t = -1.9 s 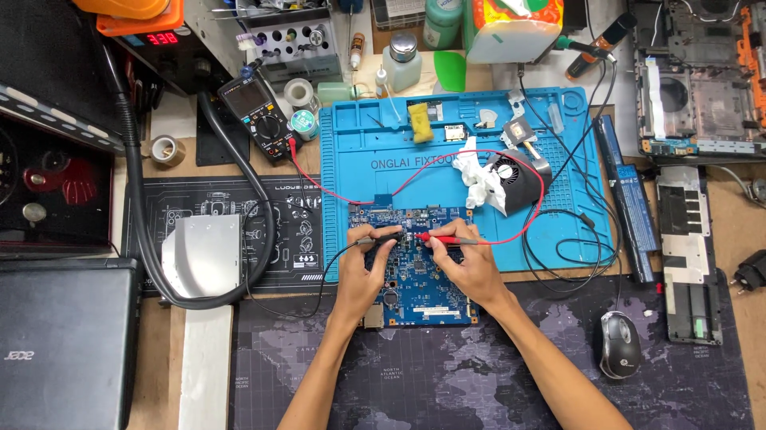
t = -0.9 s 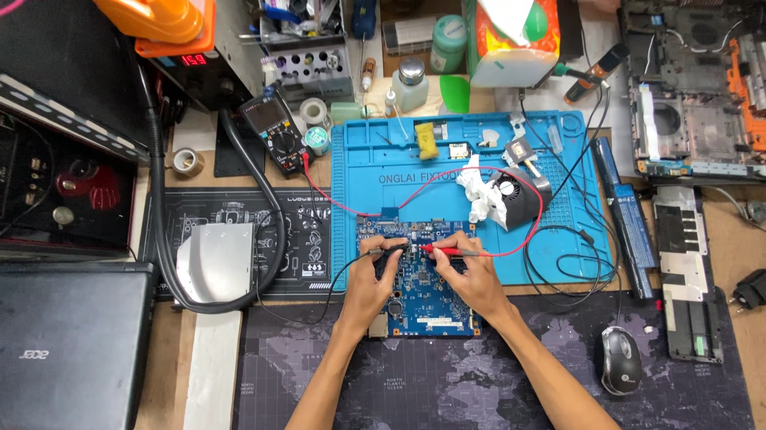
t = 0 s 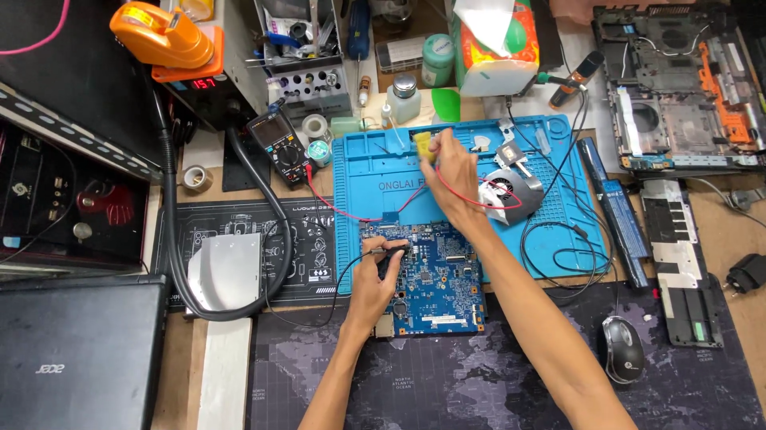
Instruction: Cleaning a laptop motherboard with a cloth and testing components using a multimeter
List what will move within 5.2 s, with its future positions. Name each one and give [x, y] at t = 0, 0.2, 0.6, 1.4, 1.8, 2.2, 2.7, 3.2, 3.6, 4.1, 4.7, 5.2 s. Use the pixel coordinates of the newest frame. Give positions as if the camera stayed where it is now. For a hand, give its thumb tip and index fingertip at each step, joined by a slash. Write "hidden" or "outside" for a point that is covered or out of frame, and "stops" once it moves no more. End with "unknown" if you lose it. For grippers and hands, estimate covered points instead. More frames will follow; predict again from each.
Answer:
red multimeter probe: [436, 158] [465, 154] [464, 153] [452, 149] [449, 151] [449, 151] [449, 150] [449, 151] [450, 150] [449, 149] [442, 154] [443, 154]
black multimeter probe: [389, 251] [388, 252] [370, 225] [389, 151] stops
yellow sponge: [424, 146] [455, 134] stops
left hand: [398, 254]/[391, 251] [398, 254]/[392, 250] [385, 230]/[381, 219] [401, 153]/[406, 148] [402, 153]/[409, 148] [403, 153]/[410, 147] [404, 152]/[411, 148] [404, 154]/[411, 149] [403, 153]/[410, 148] [404, 152]/[412, 144] [401, 152]/[407, 147] [400, 152]/[407, 147]
right hand: [425, 159]/[432, 151] [457, 146]/[465, 140] [454, 151]/[455, 140] [436, 151]/[438, 152] [436, 154]/[437, 152] [437, 154]/[437, 151] [436, 154]/[436, 151] [437, 154]/[437, 151] [437, 152]/[437, 151] [436, 151]/[436, 149] [424, 158]/[425, 153] [425, 158]/[426, 153]

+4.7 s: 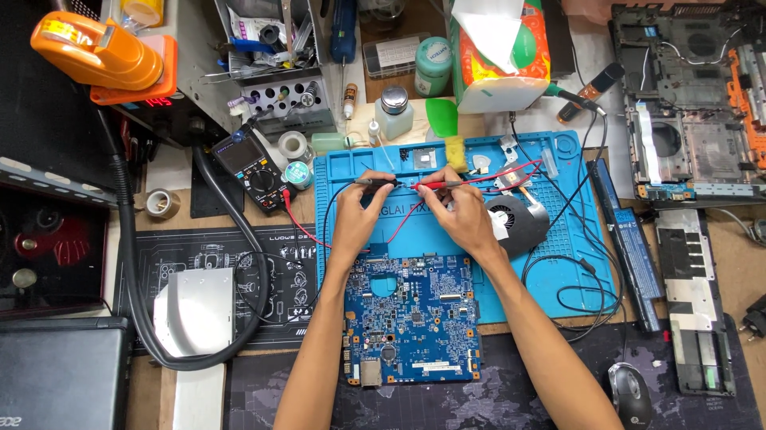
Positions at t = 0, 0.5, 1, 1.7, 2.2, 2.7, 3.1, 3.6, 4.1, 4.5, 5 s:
red multimeter probe: [437, 185] [438, 185] [436, 185] [440, 185] [454, 279] [444, 298] stops
black multimeter probe: [376, 182] [377, 181] [376, 183] [372, 184] [371, 292] [374, 310] [372, 308] [371, 308] stops
left hand: [390, 183]/[398, 178] [389, 183]/[397, 178] [388, 184]/[396, 180] [384, 186]/[392, 179] [381, 293]/[388, 282] [386, 308]/[394, 302] [386, 308]/[395, 301] [386, 308]/[394, 303] [385, 307]/[394, 304] stops
right hand: [417, 190]/[418, 183] [418, 190]/[419, 183] [416, 190]/[419, 182] [420, 189]/[419, 182] [441, 284]/[435, 278] [432, 303]/[427, 298] [433, 301]/[427, 297] [433, 302]/[428, 298] [433, 303]/[429, 299] stops

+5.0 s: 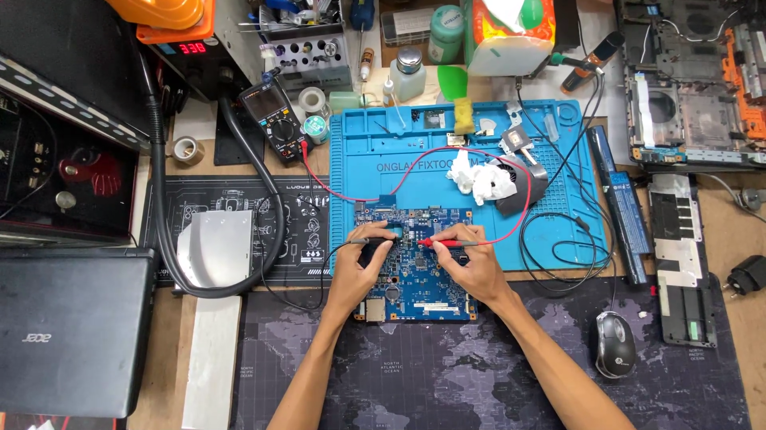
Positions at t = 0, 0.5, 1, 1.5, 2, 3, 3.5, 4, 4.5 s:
red multimeter probe: [446, 242] [447, 242] [444, 242] [428, 250] stops
black multimeter probe: [375, 240] [376, 240] [374, 239] [335, 255] [351, 267] [360, 266] stops
left hand: [389, 243]/[395, 240] [389, 244]/[397, 240] [389, 243]/[396, 240] [353, 257]/[360, 253] [367, 267]/[373, 259] [376, 267]/[381, 260] stops
right hand: [436, 246]/[433, 244] [436, 245]/[432, 243] [434, 246]/[429, 244] [415, 256]/[411, 251] [419, 259]/[416, 258] [419, 260]/[416, 259] [419, 257]/[415, 259] [418, 259]/[415, 259] [417, 258]/[417, 269]

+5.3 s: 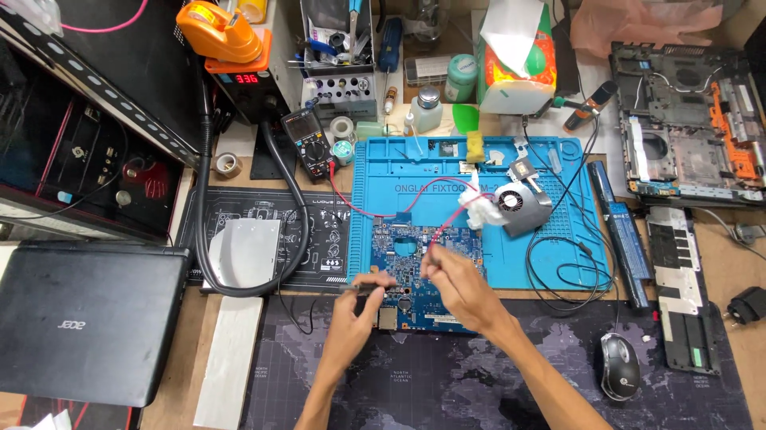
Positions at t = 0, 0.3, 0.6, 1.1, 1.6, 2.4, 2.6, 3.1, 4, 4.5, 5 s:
red multimeter probe: [431, 248] [379, 314] [458, 331] [524, 283] [573, 248] [636, 252] [604, 235] [360, 233] [303, 227] [309, 233] [318, 237]
black multimeter probe: [369, 289] [388, 319] [468, 335] [525, 291] [583, 247] [661, 239] [630, 220] [410, 217] [337, 228] stops
left hand: [381, 289]/[390, 284] [399, 347]/[397, 350] [351, 327]/[355, 323] [462, 338]/[479, 298] [373, 260]/[369, 267] [410, 166]/[412, 177] [375, 196]/[382, 195] [244, 189]/[246, 182] [278, 151]/[273, 140] [266, 180]/[270, 174] [271, 191]/[266, 200]
right hand: [430, 268]/[429, 281] [384, 329]/[393, 318] [450, 336]/[446, 337] outside [570, 259]/[566, 274] [659, 240]/[635, 246] [629, 217]/[607, 227] [401, 221]/[383, 222] [332, 226]/[326, 219] [325, 239]/[321, 215] [325, 249]/[319, 230]

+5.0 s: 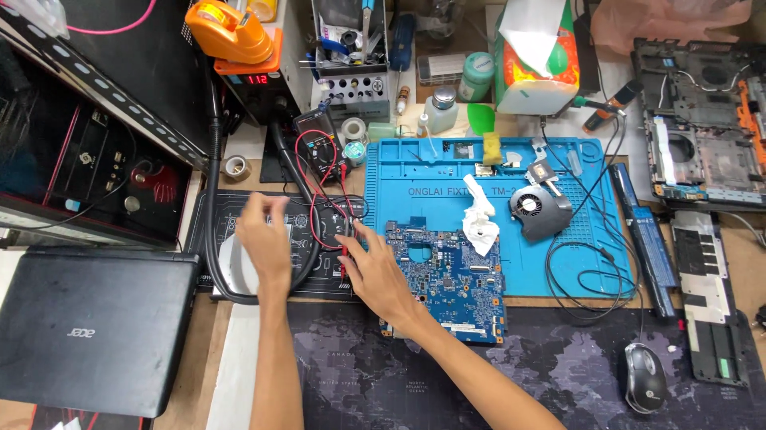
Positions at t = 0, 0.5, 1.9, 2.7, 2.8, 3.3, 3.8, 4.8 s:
red multimeter probe: [345, 253] [378, 238] stops
left hand: [285, 196]/[280, 205] [389, 237]/[399, 244] [384, 248]/[391, 242] [386, 245]/[392, 247] [381, 246]/[386, 248] [385, 253]/[383, 253] [387, 257]/[387, 257] [385, 256]/[386, 247]
right hand: [341, 257]/[336, 237] [387, 251]/[388, 244] [554, 161]/[551, 155] [499, 251]/[496, 256] [497, 263]/[493, 261] stops

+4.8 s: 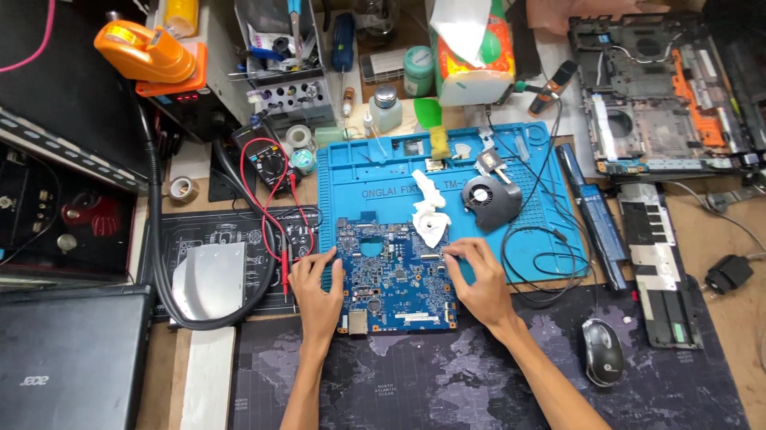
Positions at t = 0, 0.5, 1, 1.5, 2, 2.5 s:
blue laptop motherboard: [395, 277] [395, 277] [395, 277] [363, 281] [250, 265] [226, 259]
crumpled white cloth: [429, 211] [450, 170] [471, 149] stops
left hand: [336, 262]/[338, 252] [337, 261]/[339, 252] [333, 263]/[335, 253] [300, 277]/[302, 259] [175, 325]/[169, 311] [173, 323]/[171, 308]
right hand: [449, 256]/[443, 252] [445, 195]/[443, 190] [439, 265]/[450, 241] [430, 271]/[435, 239] [309, 249]/[315, 218] [282, 249]/[291, 219]

